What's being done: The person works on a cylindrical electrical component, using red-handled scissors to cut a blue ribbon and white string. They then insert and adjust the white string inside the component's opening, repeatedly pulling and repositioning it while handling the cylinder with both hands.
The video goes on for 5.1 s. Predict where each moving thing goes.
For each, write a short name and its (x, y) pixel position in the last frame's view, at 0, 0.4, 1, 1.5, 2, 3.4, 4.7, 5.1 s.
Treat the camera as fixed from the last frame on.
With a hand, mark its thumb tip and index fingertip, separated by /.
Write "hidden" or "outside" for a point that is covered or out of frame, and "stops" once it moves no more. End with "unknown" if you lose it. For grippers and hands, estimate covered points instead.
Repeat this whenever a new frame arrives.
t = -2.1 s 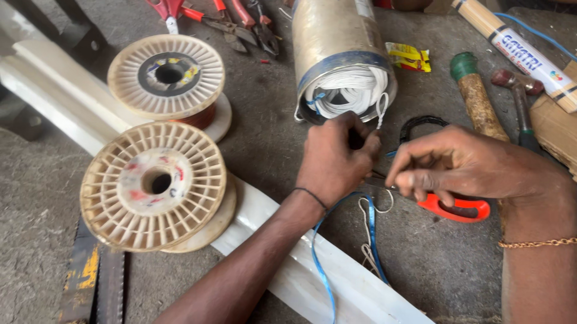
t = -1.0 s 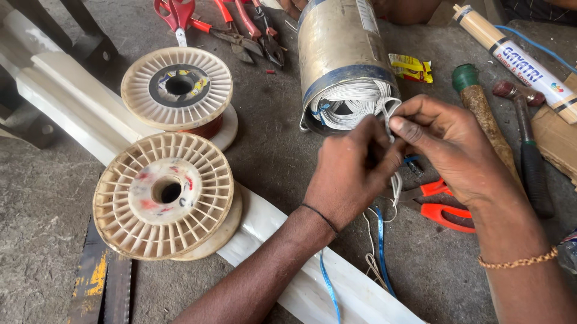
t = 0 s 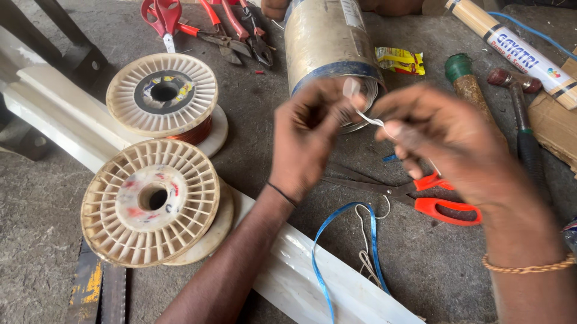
twisted white wire loop: (377, 122) (370, 132) (540, 45) (509, 73) (390, 127) (384, 123) (381, 129) (397, 141)
long blue ribbon: (316, 243) (316, 243) (319, 268) (307, 256) (297, 256) (289, 249) (319, 236) (322, 254)
left hand: (359, 103)/(358, 86) (337, 96)/(331, 96) (388, 244)/(391, 213) (332, 123)/(326, 113) (337, 116)/(321, 119) (335, 104)/(324, 110) (346, 107)/(350, 122) (339, 98)/(351, 126)
right hand: (393, 133)/(383, 119) (391, 154)/(378, 123) (556, 49)/(533, 53) (554, 76)/(509, 74) (393, 129)/(389, 130) (381, 134)/(374, 127) (372, 135)/(372, 123) (394, 163)/(388, 138)

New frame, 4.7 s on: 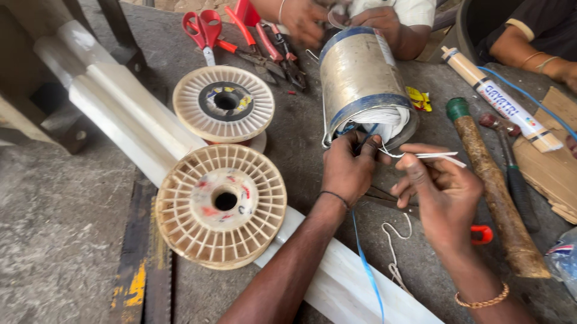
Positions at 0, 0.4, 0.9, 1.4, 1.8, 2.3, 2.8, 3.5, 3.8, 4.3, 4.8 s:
twisted white wire loop: (415, 156) (436, 167) (397, 162) (386, 147) (394, 157) (399, 155) (401, 147) (401, 151) (401, 153) (404, 174) (408, 160)
long blue ribbon: (360, 248) (364, 262) (363, 262) (362, 254) (367, 266) (394, 270) (391, 263) (390, 261) (386, 254) (393, 257) (385, 252)
left hand: (380, 134)/(379, 148) (376, 126)/(380, 151) (369, 125)/(377, 144) (372, 125)/(377, 145) (372, 136)/(361, 141) (385, 140)/(382, 140) (393, 139)/(384, 139) (403, 144)/(387, 139) (396, 140)/(383, 139) (398, 141)/(392, 135) (392, 130)/(386, 135)
right hand: (408, 160)/(406, 150) (430, 186)/(428, 164) (395, 182)/(389, 165) (390, 157)/(386, 145) (396, 166)/(388, 143) (401, 173)/(396, 158) (398, 174)/(397, 158) (396, 175)/(402, 164) (398, 173)/(398, 153) (400, 172)/(401, 154) (411, 181)/(405, 168)

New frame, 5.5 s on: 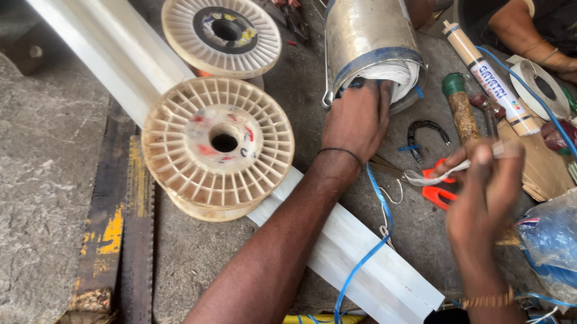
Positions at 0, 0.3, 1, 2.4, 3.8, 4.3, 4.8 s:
twisted white wire loop: (451, 171) (442, 98) (432, 153) (467, 132) (418, 127) (412, 118) (406, 104)
long blue ribbon: (380, 198) (361, 200) (350, 215) (360, 214) (351, 222) (361, 210) (354, 210)
left hand: (389, 84)/(376, 95) (383, 87)/(369, 99) (379, 114)/(387, 82) (389, 98)/(380, 91) (390, 102)/(383, 107) (386, 97)/(385, 90) (389, 94)/(380, 92)
right hand: (483, 149)/(476, 154) (406, 95)/(429, 93) (399, 135)/(409, 137) (486, 133)/(466, 132) (422, 141)/(417, 124) (411, 152)/(407, 127) (405, 151)/(391, 119)

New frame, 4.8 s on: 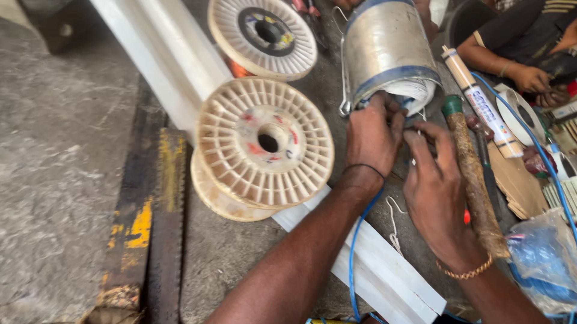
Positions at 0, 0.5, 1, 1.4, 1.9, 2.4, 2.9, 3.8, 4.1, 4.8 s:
long blue ribbon: (362, 218) (367, 224) (374, 229) (374, 230) (379, 233) (383, 233) (382, 233) (394, 227) (394, 227) (393, 233)
left hand: (404, 111)/(395, 108) (408, 114)/(408, 105) (409, 105)/(407, 98) (409, 105)/(406, 96) (407, 105)/(404, 96) (409, 111)/(404, 101) (407, 102)/(399, 101) (416, 106)/(408, 96) (414, 107)/(406, 95) (412, 112)/(409, 100)
right hand: (417, 165)/(408, 134) (424, 159)/(414, 134) (416, 153)/(409, 135) (415, 154)/(409, 137) (411, 153)/(405, 138) (412, 157)/(404, 139) (412, 150)/(408, 141) (418, 145)/(417, 138) stops

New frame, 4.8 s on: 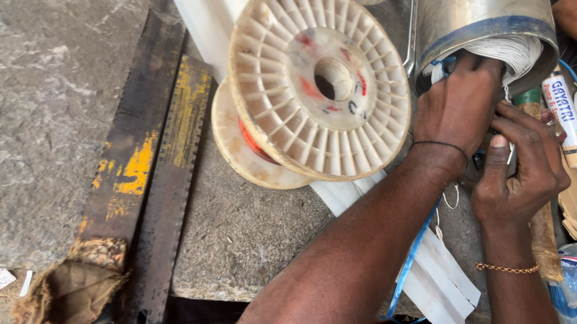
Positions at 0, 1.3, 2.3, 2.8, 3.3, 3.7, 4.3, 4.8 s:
twisted white wire loop: (508, 99) (526, 165) (574, 130) stops
long blue ribbon: (424, 229) (414, 224) (409, 199) (427, 187) (423, 193) (429, 192) (390, 176) (392, 177)
left hand: (489, 91)/(489, 75) (491, 103)/(488, 73) (495, 86)/(476, 92) (485, 107)/(492, 100) (485, 95)/(486, 91) (494, 122)/(507, 111) (435, 113)/(440, 104) (460, 120)/(454, 111)
right hand: (494, 130)/(490, 125) (504, 171)/(537, 136) (465, 146)/(478, 158) (496, 138)/(497, 132) (479, 164)/(489, 154) (509, 130)/(512, 119) outside (462, 50)/(474, 22)

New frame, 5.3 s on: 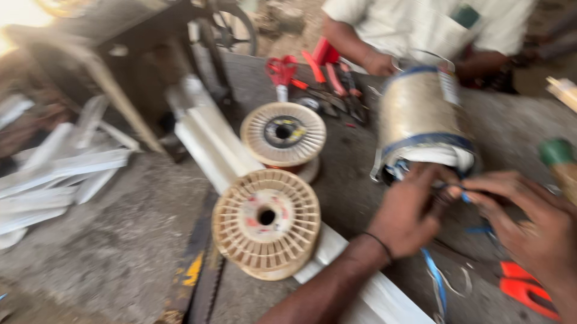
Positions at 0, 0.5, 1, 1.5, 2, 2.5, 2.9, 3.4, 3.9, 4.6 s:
long blue ribbon: (433, 268) (417, 269) (430, 274) (421, 286) (427, 303) (424, 302) (413, 309) (405, 304) outside (382, 295)
left hand: (460, 191)/(453, 180) (452, 202)/(457, 182) (449, 204)/(459, 181) (452, 203)/(463, 174) (448, 209)/(449, 197) (444, 211)/(453, 190) (449, 213)/(439, 200) (421, 211)/(420, 206) (456, 223)/(421, 205) (419, 195)/(423, 183)
right hand: (478, 197)/(474, 180) (478, 191)/(476, 184) (473, 185)/(481, 173) (469, 192)/(470, 184) (495, 187)/(498, 178) (469, 209)/(466, 211) (467, 213)/(467, 214) (502, 175)/(508, 190) (480, 192)/(482, 194) (447, 202)/(450, 200)

